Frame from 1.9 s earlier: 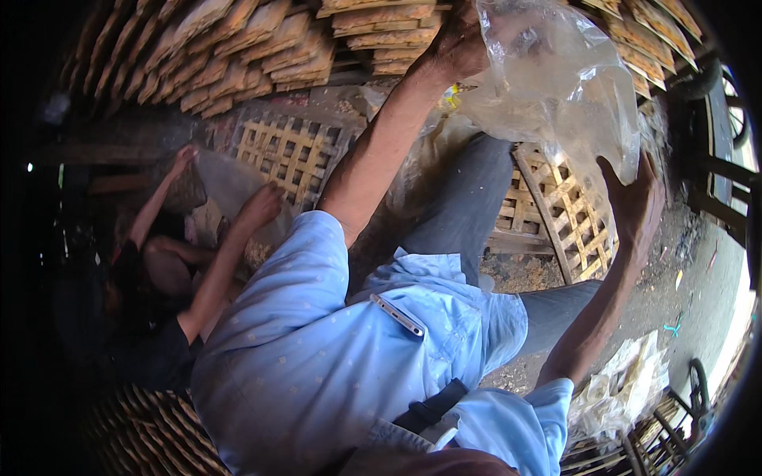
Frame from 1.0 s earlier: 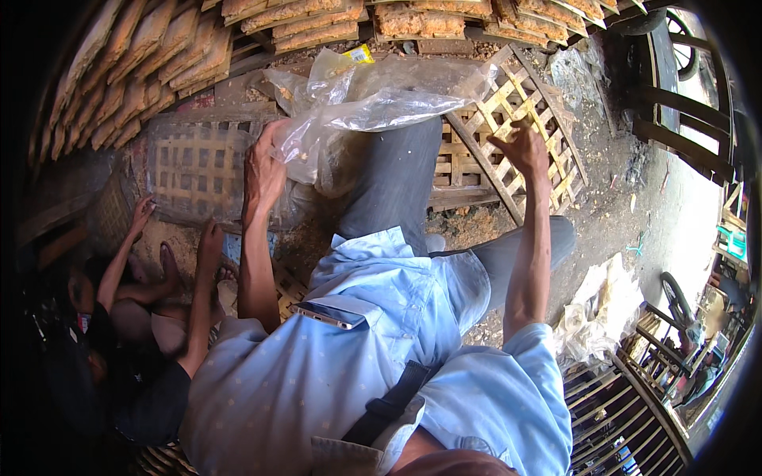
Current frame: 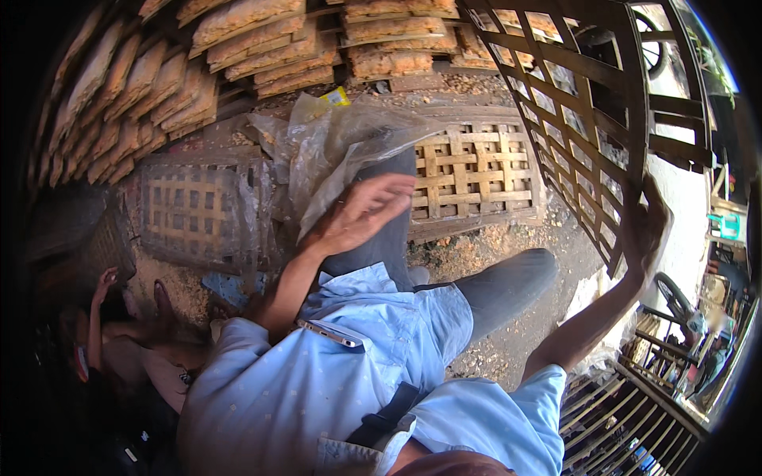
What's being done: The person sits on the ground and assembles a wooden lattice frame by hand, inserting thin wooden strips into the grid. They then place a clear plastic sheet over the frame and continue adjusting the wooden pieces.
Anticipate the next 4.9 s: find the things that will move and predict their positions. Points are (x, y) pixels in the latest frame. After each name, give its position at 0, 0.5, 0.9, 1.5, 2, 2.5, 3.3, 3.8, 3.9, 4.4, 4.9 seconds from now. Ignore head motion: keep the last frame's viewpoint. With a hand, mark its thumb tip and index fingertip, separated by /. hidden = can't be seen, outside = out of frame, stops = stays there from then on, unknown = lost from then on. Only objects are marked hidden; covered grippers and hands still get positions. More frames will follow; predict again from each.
clear plastic sheet: (345, 149) (345, 149) (345, 149) (342, 158) (355, 168) (335, 169) (365, 69) (456, 60) (471, 68) (382, 81) (244, 142)
woven bamboo lattice tray: (571, 119) (284, 189) (246, 192) (199, 218) (205, 210) (199, 205) stops
left hand: (407, 204)/(412, 179) (339, 221)/(327, 180) (228, 259)/(239, 209) (176, 271)/(181, 258) (184, 247)/(169, 248) (289, 200)/(291, 190) (314, 35)/(313, 30) (356, 45)/(359, 45) (348, 29)/(355, 35) (343, 36)/(344, 26) (125, 195)/(121, 185)
right hand: (630, 186)/(634, 177) (362, 226)/(335, 202) (441, 147)/(450, 145) (311, 221)/(310, 219) (416, 176)/(419, 159) (417, 110)/(421, 101) (437, 39)/outside (556, 18)/(551, 19) (573, 39)/(580, 35) (519, 47)/(516, 38) (401, 139)/(389, 126)

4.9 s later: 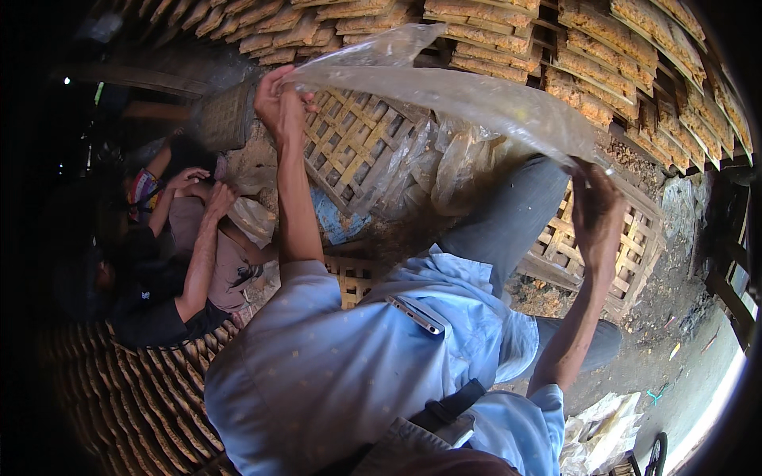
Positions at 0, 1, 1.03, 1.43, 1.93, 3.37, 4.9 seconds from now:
clear plastic sheet: (441, 95) (349, 124) (351, 127) (358, 133) (359, 127) (404, 124) (404, 124)
left hand: (289, 76)/(288, 66) (307, 57)/(282, 39) (315, 62)/(286, 45) (360, 122)/(332, 121) (441, 146)/(437, 120) (480, 189)/(491, 167) (539, 159)/(553, 155)
right hand: (576, 174)/(572, 157) (413, 131)/(411, 138) (416, 129)/(415, 137) (456, 141)/(461, 147) (597, 237)/(588, 245) (606, 277)/(616, 278) (600, 287)/(590, 292)

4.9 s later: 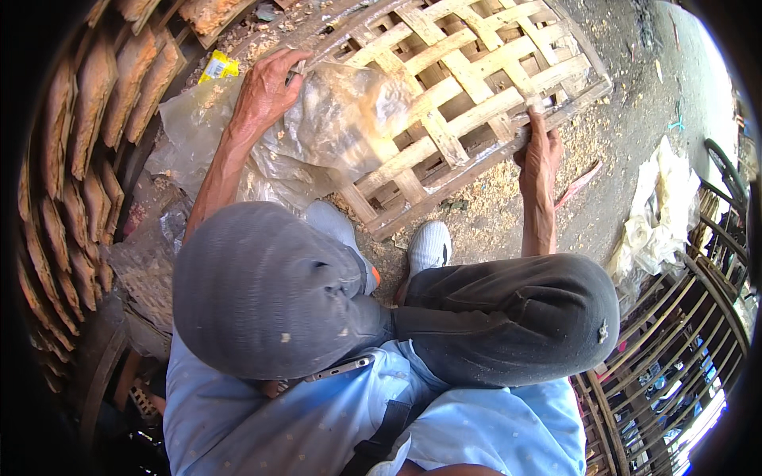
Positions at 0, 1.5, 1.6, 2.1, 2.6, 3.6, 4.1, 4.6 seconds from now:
woven bamboo lattice tray: (446, 95) (367, 19) (328, 26) (484, 75) (410, 50) (435, 42) (464, 36) (520, 42)

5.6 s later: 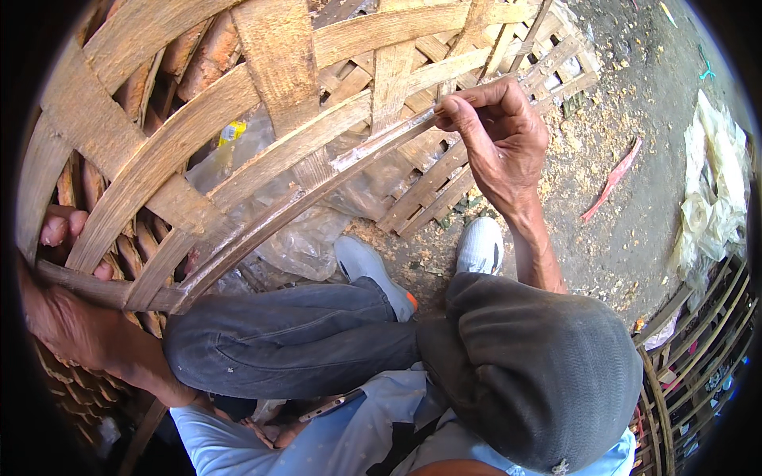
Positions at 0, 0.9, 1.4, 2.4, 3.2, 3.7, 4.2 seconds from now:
woven bamboo lattice tray: (280, 95) (276, 94) (287, 83) (266, 97) (259, 105) stops
left hand: (50, 253)/(41, 214) (33, 258)/(35, 208) (68, 262)/(36, 226) (35, 263)/(33, 209) unknown
right hand: (448, 103)/(462, 105) (406, 117)/(413, 126) (496, 97)/(501, 102) (409, 117)/(418, 122) (406, 121)/(422, 125) (442, 115)/(449, 109) (392, 136)/(407, 135)

